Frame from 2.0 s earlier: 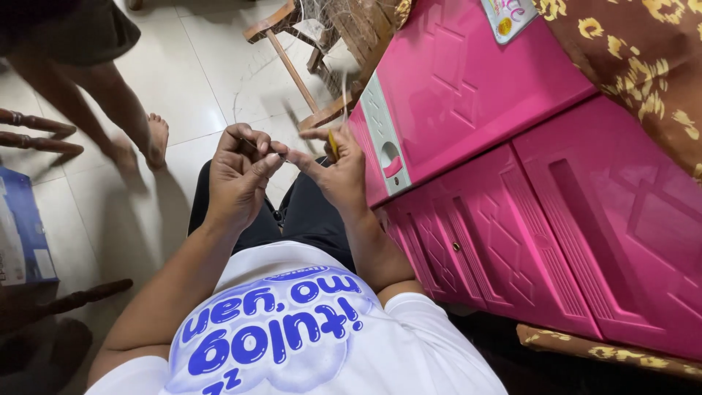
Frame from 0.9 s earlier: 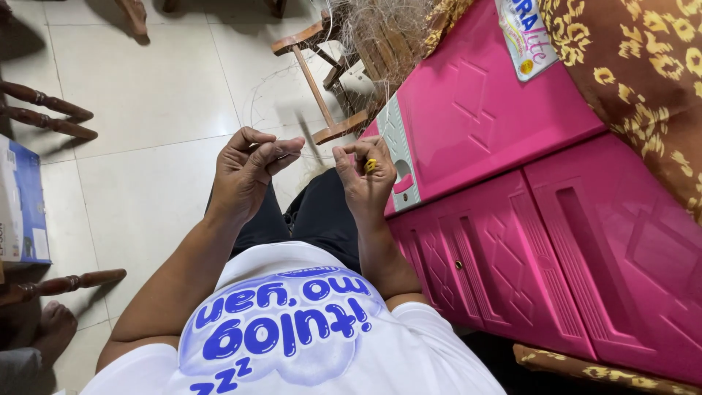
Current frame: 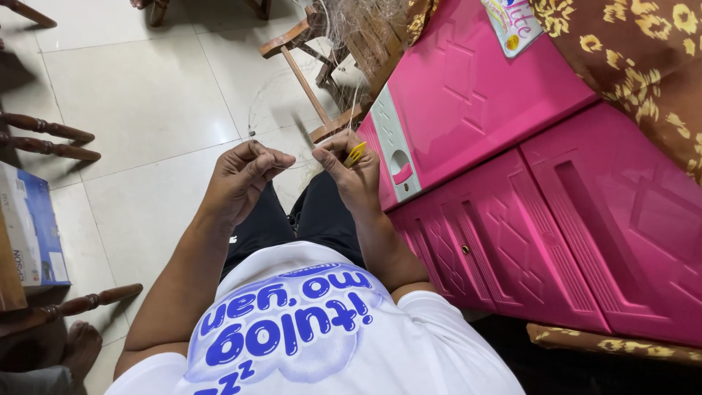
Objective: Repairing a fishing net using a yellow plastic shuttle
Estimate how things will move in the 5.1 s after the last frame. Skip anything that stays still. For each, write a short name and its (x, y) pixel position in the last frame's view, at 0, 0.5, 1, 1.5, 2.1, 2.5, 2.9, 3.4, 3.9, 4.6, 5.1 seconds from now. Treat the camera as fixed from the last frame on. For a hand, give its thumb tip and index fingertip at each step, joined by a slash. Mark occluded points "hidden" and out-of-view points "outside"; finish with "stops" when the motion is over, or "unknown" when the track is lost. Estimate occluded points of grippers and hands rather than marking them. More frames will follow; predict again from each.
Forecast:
yellow plastic netting shuttle: (354, 155) (354, 156) (352, 158) (353, 157) (351, 157) (350, 156) (348, 158) (362, 186) (335, 175) (289, 244) (311, 174)
clear nylon fishing net: (360, 24) (367, 26) (365, 33) (367, 36) (367, 34) (366, 36) (352, 38) (352, 38) (340, 32) (348, 20) (353, 19)
left hand: (270, 158)/(273, 158) (281, 158)/(287, 161) (277, 156)/(277, 150) (271, 161)/(275, 166) (290, 161)/(295, 145) (273, 159)/(280, 165) (269, 156)/(273, 153) (271, 156)/(280, 152) (239, 151)/(245, 149) (254, 158)/(246, 153) (255, 153)/(243, 156)
right hand: (312, 150)/(318, 149) (316, 149)/(321, 151) (316, 151)/(317, 152) (320, 146)/(320, 148) (321, 147)/(318, 150) (319, 143)/(317, 145) (315, 142)/(310, 138) (325, 179)/(321, 166) (304, 161)/(302, 159) (267, 243)/(249, 214) (308, 165)/(315, 148)

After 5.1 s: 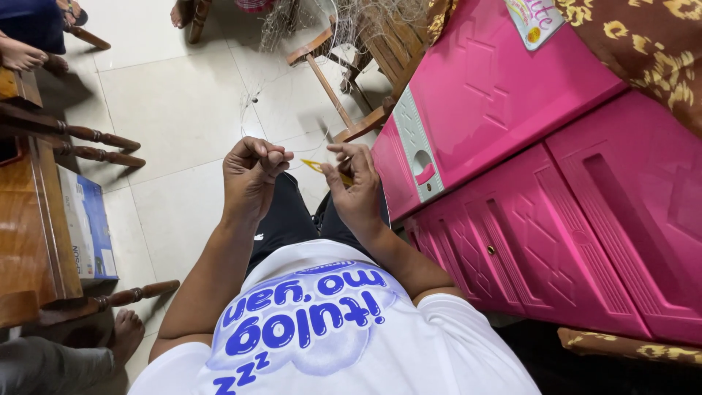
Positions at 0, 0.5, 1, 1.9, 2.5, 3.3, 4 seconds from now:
yellow plastic netting shuttle: (327, 171) (330, 151) (319, 180) (314, 148) (335, 134) (308, 143) (420, 205)
clear nylon fishing net: (367, 22) (370, 19) (358, 28) (371, 21) (367, 7) (369, 9) (359, 15)
left hand: (276, 153)/(265, 156) (279, 154)/(265, 157) (258, 142)/(246, 147) (281, 154)/(267, 159) (274, 155)/(261, 161) (282, 167)/(267, 172) (266, 160)/(251, 167)
right hand: (325, 163)/(331, 146) (328, 147)/(320, 135) (321, 178)/(321, 142) (315, 149)/(311, 124) (326, 135)/(325, 129) (307, 143)/(302, 139) (428, 209)/(433, 199)

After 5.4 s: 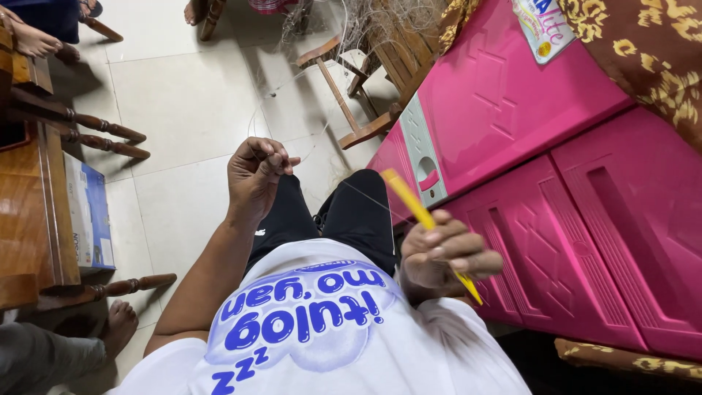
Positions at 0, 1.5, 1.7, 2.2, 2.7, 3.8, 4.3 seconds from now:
yellow plastic netting shuttle: (431, 230) (310, 164) (307, 176) (367, 190) (361, 184) (355, 125) (319, 144)
left hand: (276, 155)/(269, 153) (297, 160)/(287, 158) (301, 160)/(289, 159) (274, 148)/(264, 150) (258, 149)/(244, 148) (274, 148)/(278, 149) (278, 152)/(281, 156)
right hand: (424, 265)/(455, 271) (307, 162)/(309, 151) (299, 186)/(291, 185) (342, 181)/(330, 177) (346, 178)/(337, 172) (312, 133)/(307, 119) (287, 161)/(277, 151)

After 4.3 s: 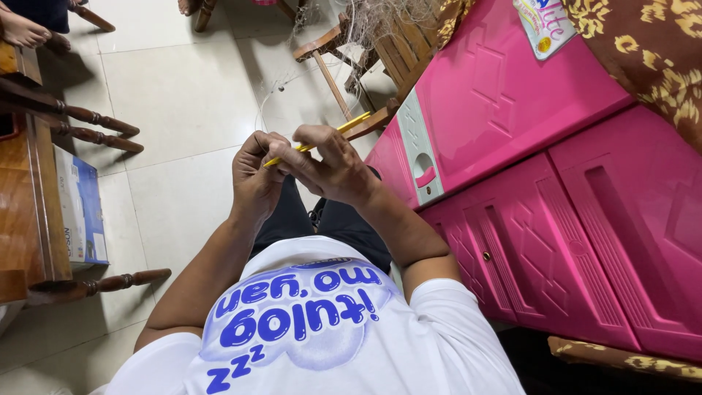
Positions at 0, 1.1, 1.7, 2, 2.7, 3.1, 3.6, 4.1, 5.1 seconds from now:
yellow plastic netting shuttle: (317, 139) (371, 196) (316, 155) (310, 166) (436, 205) (394, 162) (351, 205) (345, 178) (404, 214)
clear nylon fishing net: (375, 20) (382, 14) (382, 22) (377, 25) (374, 26) (377, 34) (382, 30) (377, 33) (390, 2)
left hand: (275, 147)/(278, 151) (291, 157)/(289, 152) (292, 164)/(286, 160) (292, 165)/(288, 160) (276, 151)/(268, 145) (295, 168)/(306, 169) (299, 146)/(301, 153) (304, 152)/(289, 156) (292, 142)/(280, 146)
right hand: (285, 157)/(274, 146) (343, 191)/(336, 186) (314, 153)/(308, 148) (309, 162)/(309, 157) (441, 214)/(452, 212) (383, 150)/(381, 147) (318, 212)/(310, 200) (340, 173)/(352, 152) (432, 251)/(415, 254)

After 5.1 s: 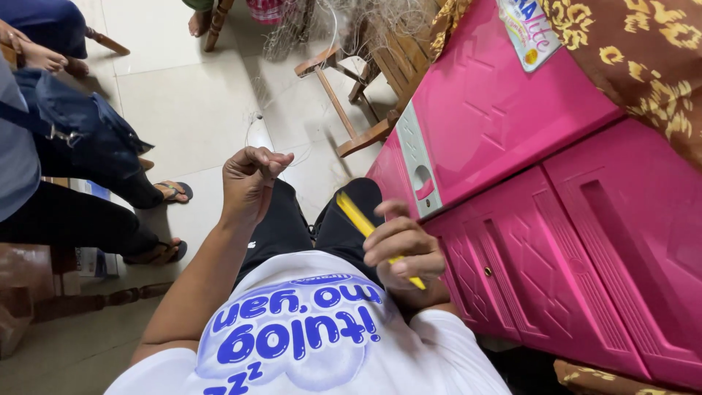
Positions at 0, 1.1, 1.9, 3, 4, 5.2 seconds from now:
yellow plastic netting shuttle: (378, 239) (310, 226) (299, 221) (288, 247) (342, 189) (315, 184)
clear nylon fishing net: (371, 22) (366, 28) (360, 38) (353, 13) (358, 40) (353, 41)
left hand: (278, 162)/(266, 166) (283, 187)/(271, 188) (287, 192)/(275, 182) (268, 171)/(261, 167) (236, 166)/(225, 169) (257, 178)/(241, 180)
right hand: (406, 278)/(390, 282) (306, 239)/(298, 239) (281, 231)/(263, 218) (296, 278)/(294, 277) (316, 173)/(310, 174) (290, 175)/(283, 157)

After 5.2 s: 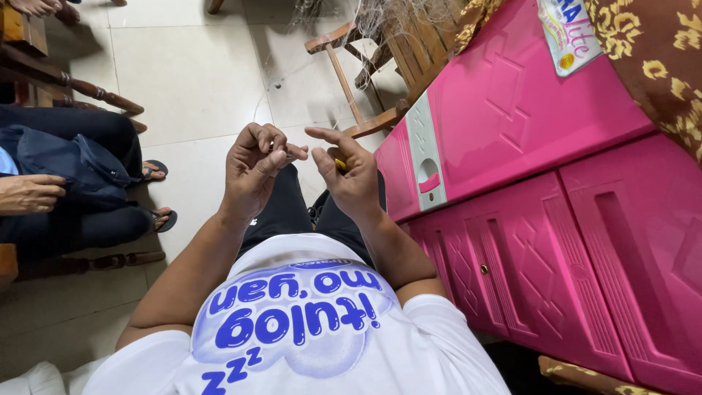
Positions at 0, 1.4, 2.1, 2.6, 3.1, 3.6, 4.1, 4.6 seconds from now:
yellow plastic netting shuttle: (340, 163) (341, 152) (348, 159) (340, 165) (337, 151) (336, 134) (323, 188) (357, 163)
clear nylon fishing net: (397, 18) (390, 33) (411, 4) outside outside (399, 4) outside outside
left hand: (279, 150)/(262, 151) (284, 153)/(276, 147) (269, 133)/(245, 131) (292, 136)/(248, 126) (290, 130)/(250, 122) (288, 137)/(249, 124) (283, 142)/(247, 134) (261, 133)/(228, 128)
right hand: (316, 151)/(309, 132) (302, 145)/(303, 133) (307, 145)/(306, 139) (299, 152)/(298, 144) (308, 137)/(300, 123) (293, 124)/(293, 121) (295, 182)/(289, 174) (347, 170)/(334, 134)

